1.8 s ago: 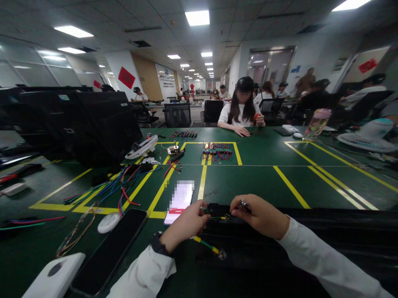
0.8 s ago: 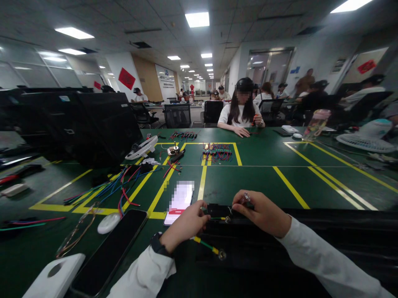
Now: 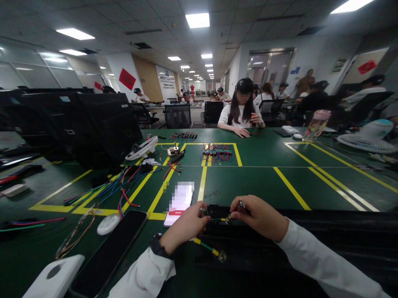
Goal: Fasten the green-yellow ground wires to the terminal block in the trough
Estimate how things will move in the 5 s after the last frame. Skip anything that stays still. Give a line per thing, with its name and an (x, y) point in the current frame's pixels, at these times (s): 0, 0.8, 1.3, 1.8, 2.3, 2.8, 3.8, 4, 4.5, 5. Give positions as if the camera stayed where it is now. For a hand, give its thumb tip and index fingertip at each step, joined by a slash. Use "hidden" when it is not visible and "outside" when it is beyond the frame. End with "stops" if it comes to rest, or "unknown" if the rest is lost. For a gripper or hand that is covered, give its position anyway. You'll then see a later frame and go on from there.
right hand: (232, 215)/(232, 214) (236, 207)/(238, 210) (232, 214)/(233, 213) (233, 209)/(235, 210) (234, 213)/(233, 215) (230, 217)/(233, 216) (231, 216)/(233, 215) (232, 215)/(233, 214) (235, 212)/(236, 215) (232, 216)/(233, 216)

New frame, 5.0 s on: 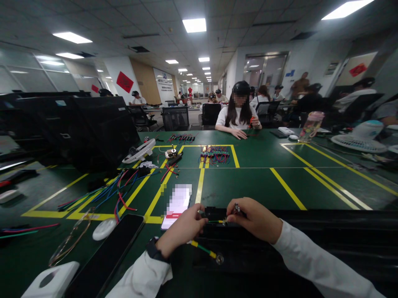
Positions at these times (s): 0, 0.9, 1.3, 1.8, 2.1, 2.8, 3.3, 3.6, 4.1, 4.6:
small metal wrench: (233, 213) (235, 210) (232, 213) (238, 204) (234, 209) (233, 213) (235, 208) (234, 210) (233, 211) (235, 207)
right hand: (228, 217)/(229, 218) (232, 215)/(232, 217) (228, 218)/(230, 218) (234, 206)/(234, 209) (232, 213)/(232, 217) (227, 219)/(231, 218) (232, 211)/(234, 215) (229, 215)/(230, 217) (230, 214)/(230, 218) (230, 212)/(233, 213)

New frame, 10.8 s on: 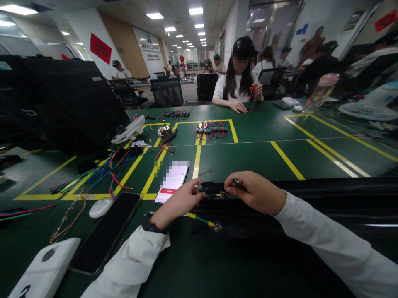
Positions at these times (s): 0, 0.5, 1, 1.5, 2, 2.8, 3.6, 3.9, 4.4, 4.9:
small metal wrench: (231, 185) (235, 179) (230, 186) (232, 185) (236, 179) (231, 186) (229, 188) (231, 186) (235, 180) (228, 187)
right hand: (229, 190)/(226, 191) (230, 182)/(234, 181) (226, 189)/(228, 187) (230, 190)/(229, 192) (231, 183)/(233, 183) (229, 188)/(228, 190) (225, 191)/(228, 189) (229, 190)/(227, 191) (228, 184)/(231, 185) (223, 191)/(229, 189)

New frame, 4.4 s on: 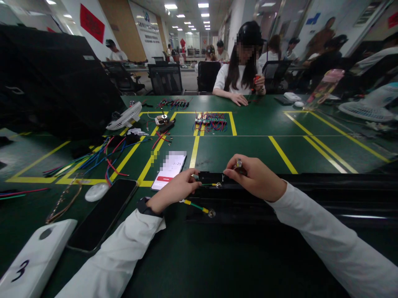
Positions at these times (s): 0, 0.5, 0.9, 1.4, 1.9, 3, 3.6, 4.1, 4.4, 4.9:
small metal wrench: (232, 169) (225, 175) (225, 175) (226, 176) (233, 166) (226, 174) (234, 165) (226, 169) (225, 171) (227, 175)
right hand: (226, 172)/(228, 173) (220, 179)/(226, 177) (219, 177)/(225, 177) (221, 177)/(224, 177) (228, 168)/(230, 171) (222, 175)/(225, 176) (228, 168)/(231, 168) (220, 172)/(229, 174) (220, 171)/(228, 174) (225, 173)/(224, 176)

